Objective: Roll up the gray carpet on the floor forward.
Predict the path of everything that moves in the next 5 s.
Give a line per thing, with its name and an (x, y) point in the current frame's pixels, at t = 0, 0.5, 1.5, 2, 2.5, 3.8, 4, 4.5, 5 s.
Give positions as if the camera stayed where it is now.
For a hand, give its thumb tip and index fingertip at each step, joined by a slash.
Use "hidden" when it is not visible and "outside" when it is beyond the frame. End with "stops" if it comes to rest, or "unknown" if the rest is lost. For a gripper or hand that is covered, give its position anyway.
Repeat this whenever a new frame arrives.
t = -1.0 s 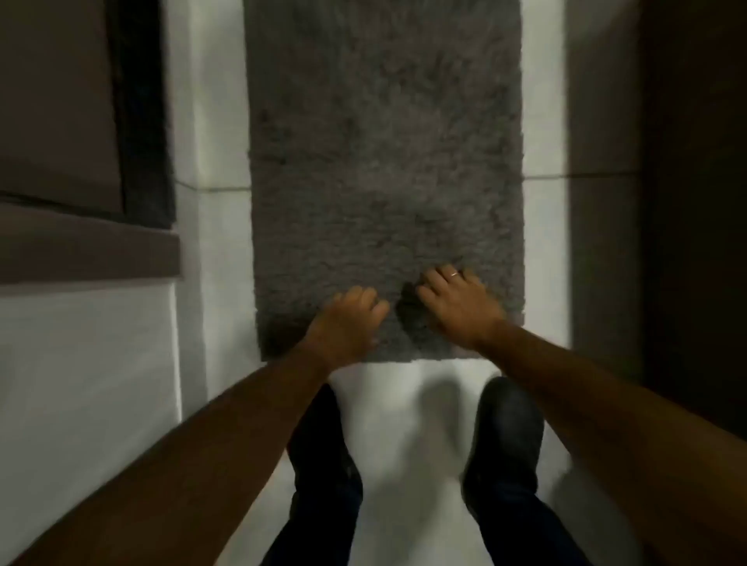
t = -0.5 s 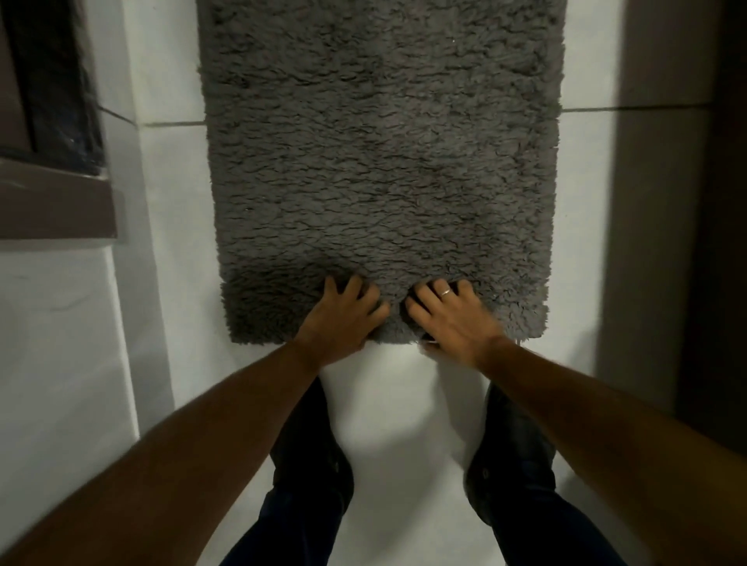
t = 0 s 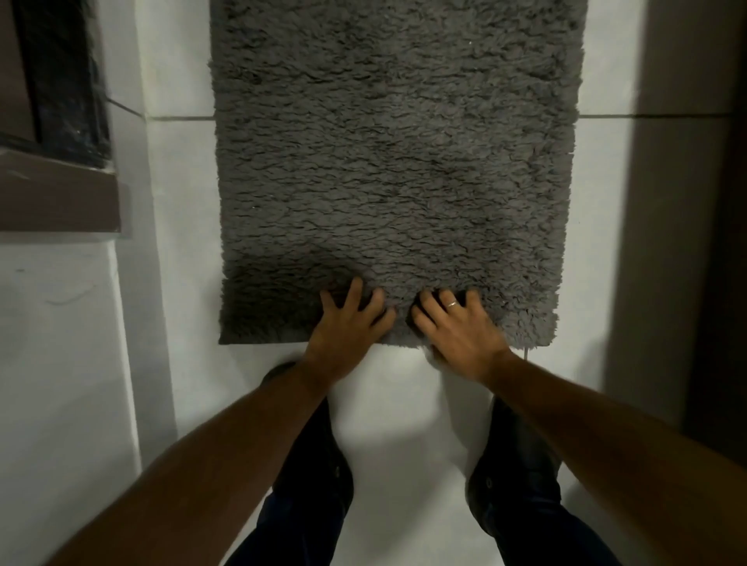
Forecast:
gray shaggy carpet: (393, 173) (399, 145) (397, 106) (395, 115) (396, 106) (393, 152) (401, 230) (408, 202) (409, 256)
left hand: (366, 335)/(378, 314) (356, 275)/(350, 256) (376, 270)/(359, 192) (374, 288)/(361, 245) (364, 253)/(372, 173) (362, 250)/(356, 201) (366, 315)/(371, 262) (362, 273)/(360, 177) (361, 306)/(368, 229)
right hand: (439, 354)/(428, 310) (444, 278)/(437, 257) (428, 262)/(446, 203) (426, 286)/(440, 254) (419, 260)/(444, 183) (436, 253)/(449, 200) (435, 326)/(446, 272) (441, 209)/(464, 165) (435, 296)/(442, 235)

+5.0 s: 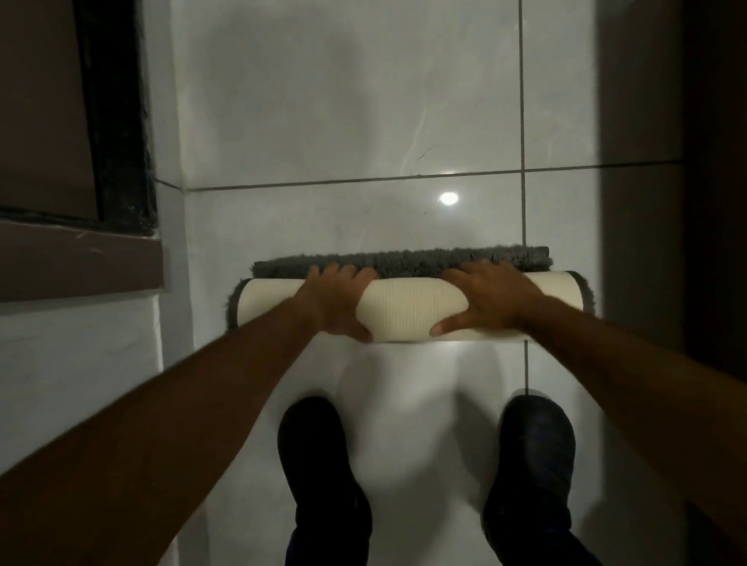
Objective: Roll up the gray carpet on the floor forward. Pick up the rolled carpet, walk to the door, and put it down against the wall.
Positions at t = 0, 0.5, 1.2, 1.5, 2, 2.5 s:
gray shaggy carpet: (410, 298) (406, 296) (414, 215) outside hidden hidden
left hand: (370, 342)/(374, 273) (371, 327)/(368, 268) (354, 150)/(233, 114) unknown
right hand: (435, 331)/(439, 276) (430, 309)/(421, 238) (405, 245)/(411, 187) outside unknown

